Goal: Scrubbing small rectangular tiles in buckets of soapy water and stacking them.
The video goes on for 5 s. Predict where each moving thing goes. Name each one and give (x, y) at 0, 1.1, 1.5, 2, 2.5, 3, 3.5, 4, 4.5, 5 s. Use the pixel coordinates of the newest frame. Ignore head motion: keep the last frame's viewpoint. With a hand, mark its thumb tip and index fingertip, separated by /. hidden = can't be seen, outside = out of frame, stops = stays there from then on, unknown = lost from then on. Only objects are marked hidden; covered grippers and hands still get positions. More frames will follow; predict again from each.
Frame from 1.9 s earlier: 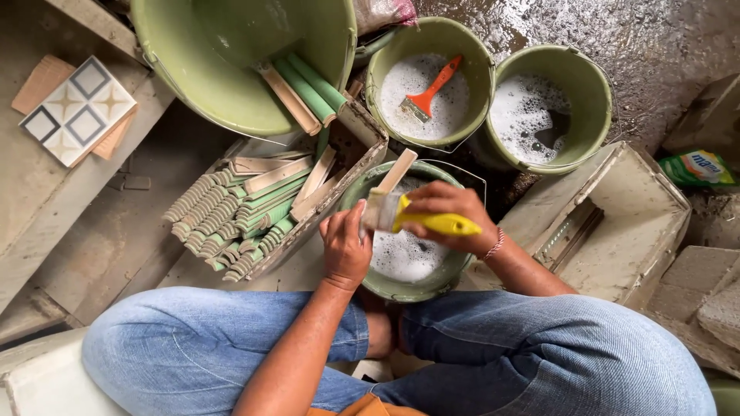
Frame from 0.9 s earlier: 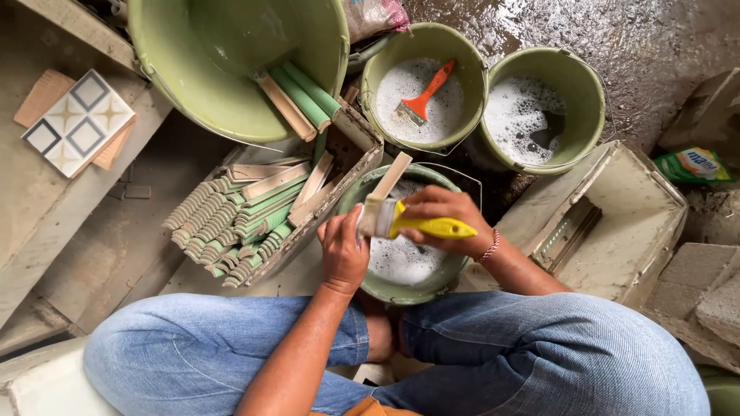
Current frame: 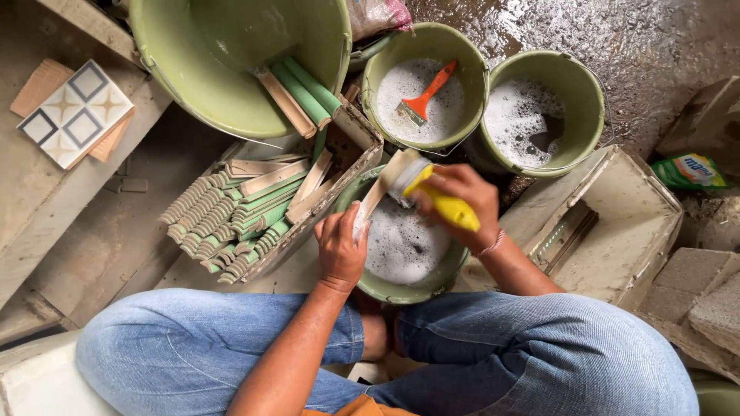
yellow-handled paintbrush: (430, 193) (485, 166) (482, 176) (429, 198) (427, 201) (440, 195) (462, 184) (430, 196) (422, 207) (440, 178)
narrow green tile with tan back: (377, 194) (397, 198) (367, 207) (373, 194) (382, 207) (386, 199) (380, 184) (376, 189) stops
left hand: (364, 223)/(356, 204) (405, 199)/(395, 202) (332, 212)/(342, 214) (347, 217)/(354, 221) (393, 227)/(377, 222) (400, 204)/(396, 205) (369, 203)/(369, 191) (374, 216)/(367, 206) (363, 211)/(364, 201) (367, 211)/(362, 216)
right hand: (422, 205)/(426, 186) (476, 160)/(482, 156) (476, 171)/(481, 165) (419, 206)/(423, 192) (418, 208)/(421, 196) (427, 197)/(432, 186) (446, 182)/(456, 174) (421, 202)/(426, 192) (408, 211)/(411, 203) (432, 183)/(438, 173)

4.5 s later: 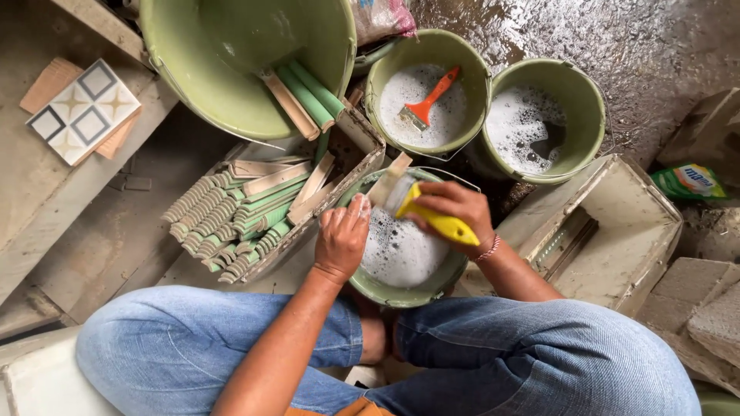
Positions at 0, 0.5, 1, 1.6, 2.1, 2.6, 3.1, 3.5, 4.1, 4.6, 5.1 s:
yellow-handled paintbrush: (423, 209) (442, 181) (415, 223) (426, 211) (427, 210) (430, 198) (423, 217) (431, 206) (393, 247) stops
grey scrubbing cloth: hidden hidden hidden hidden hidden hidden hidden hidden (408, 206) (407, 206) (392, 187)
left hand: (365, 212)/(366, 202) (369, 212)/(364, 217) (364, 215)/(357, 229) (368, 215)/(358, 229) (368, 216)/(358, 229) (371, 215)/(359, 228) (367, 215)/(358, 229) (369, 215)/(360, 228) (366, 215)/(364, 203) (368, 222)/(367, 203) (368, 217)/(369, 207)
right hand: (409, 213)/(413, 205) (433, 185)/(440, 175) (402, 231)/(404, 219) (411, 218)/(416, 203) (411, 208)/(416, 199) (422, 200)/(422, 192) (405, 225)/(405, 215) (414, 214)/(413, 204) (420, 237)/(405, 225) (410, 231)/(408, 222) (392, 189)/(381, 178)

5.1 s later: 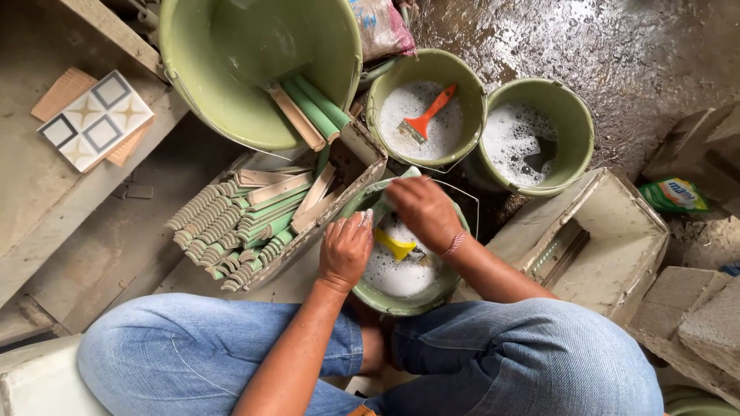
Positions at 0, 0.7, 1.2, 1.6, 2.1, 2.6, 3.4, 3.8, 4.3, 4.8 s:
grey scrubbing cloth: (393, 196) (387, 206) (408, 179) (413, 177) (396, 187) (395, 186) (371, 217) (386, 198) (386, 199) (395, 189)
left hand: (370, 226)/(371, 216) (370, 226)/(367, 224) (373, 229)/(369, 226) (374, 228)/(369, 226) (374, 228)/(369, 226) (373, 228)/(369, 225) (369, 231)/(360, 236) stops
right hand: (393, 199)/(383, 188) (389, 220)/(374, 205) (408, 192)/(411, 169) (416, 187)/(406, 173) (378, 236)/(392, 180) (384, 227)/(396, 177) (377, 279)/(366, 214) (382, 235)/(386, 183) (374, 258)/(379, 195) (377, 238)/(389, 183)

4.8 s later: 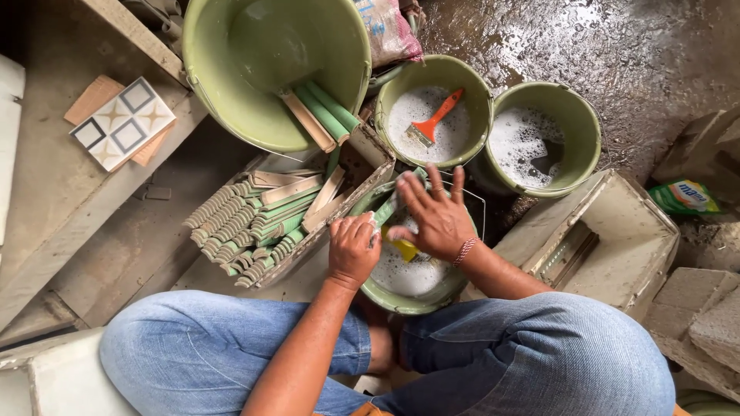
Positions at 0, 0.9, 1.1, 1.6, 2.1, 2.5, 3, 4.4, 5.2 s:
grey scrubbing cloth: (404, 187) (409, 184) (384, 208) (415, 179) (383, 210) (410, 181) (387, 206) (382, 214) (421, 178)
left hand: (376, 231)/(371, 233) (378, 231)/(372, 234) (376, 231)/(371, 233) (377, 231)/(372, 234) (376, 231)/(371, 233) (377, 231)/(373, 234) (376, 230)/(370, 234) (376, 230)/(372, 233) (387, 223)/(380, 206)
right hand: (386, 235)/(398, 181) (394, 225)/(415, 171) (384, 267)/(378, 205) (389, 235)/(410, 176) (385, 263)/(379, 208) (392, 226)/(408, 176) (382, 265)/(381, 207) (389, 275)/(381, 216) (427, 191)/(423, 175)

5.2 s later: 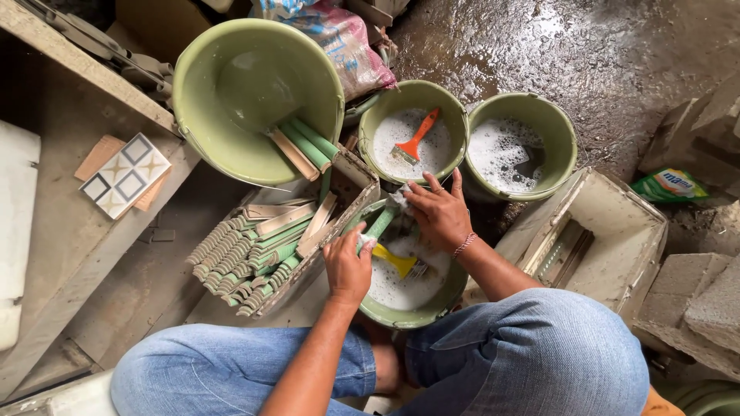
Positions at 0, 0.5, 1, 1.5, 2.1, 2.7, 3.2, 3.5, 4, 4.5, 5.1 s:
narrow green tile with tan back: (379, 224) (347, 222) (368, 233) (378, 224) (375, 225) stops
grey scrubbing cloth: (404, 196) (424, 195) (411, 194) (399, 195) (393, 197) (379, 211) (384, 208) (388, 203) (397, 200) (401, 199) (405, 198)
left hand: (374, 242)/(365, 227) (364, 225)/(353, 223) (385, 220)/(385, 222) (370, 255)/(369, 239) (363, 255)/(366, 238) (361, 255)/(365, 238) (370, 253)/(365, 237) stops
right hand: (410, 208)/(405, 194) (434, 190)/(432, 181) (412, 201)/(411, 181) (403, 211)/(393, 198) (381, 239)/(386, 198) (373, 265)/(370, 216) (372, 270)/(370, 217) (373, 268)/(371, 213) (381, 239)/(393, 195) (374, 274)/(380, 210) (376, 268)/(384, 209)

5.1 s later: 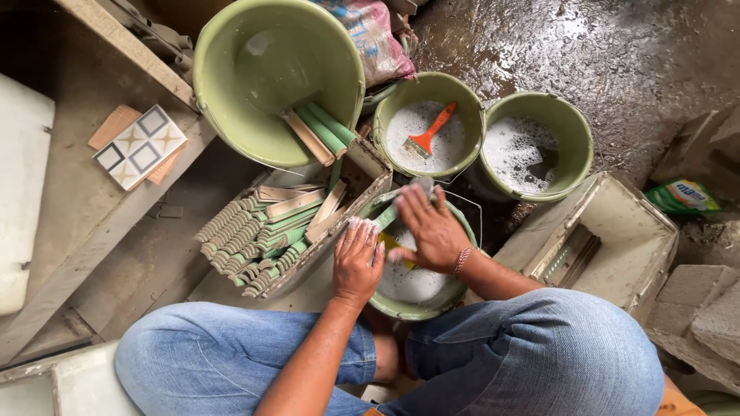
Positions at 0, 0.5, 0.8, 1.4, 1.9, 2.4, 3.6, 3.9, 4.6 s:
narrow green tile with tan back: (385, 217) (385, 216) (388, 212) (389, 196) (474, 157) (497, 149) (503, 146) (511, 141) (399, 128)
grey scrubbing cloth: (419, 190) (394, 202) (424, 202) (416, 232) (433, 246) stops
left hand: (381, 244)/(377, 228) (375, 242)/(374, 228) (370, 240)/(373, 227) (372, 232)/(370, 217) (466, 169)/(467, 154) (499, 157)/(498, 150) (494, 150)/(497, 132) (500, 144)/(505, 122) (349, 156)/(332, 129)
right hand: (386, 258)/(397, 199) (384, 268)/(383, 203) (423, 202)/(422, 192) (420, 203)/(419, 208) (533, 129)/(535, 126) (543, 126)/(524, 139) (538, 133)/(542, 148) (550, 123)/(543, 131) (510, 163)/(512, 124)

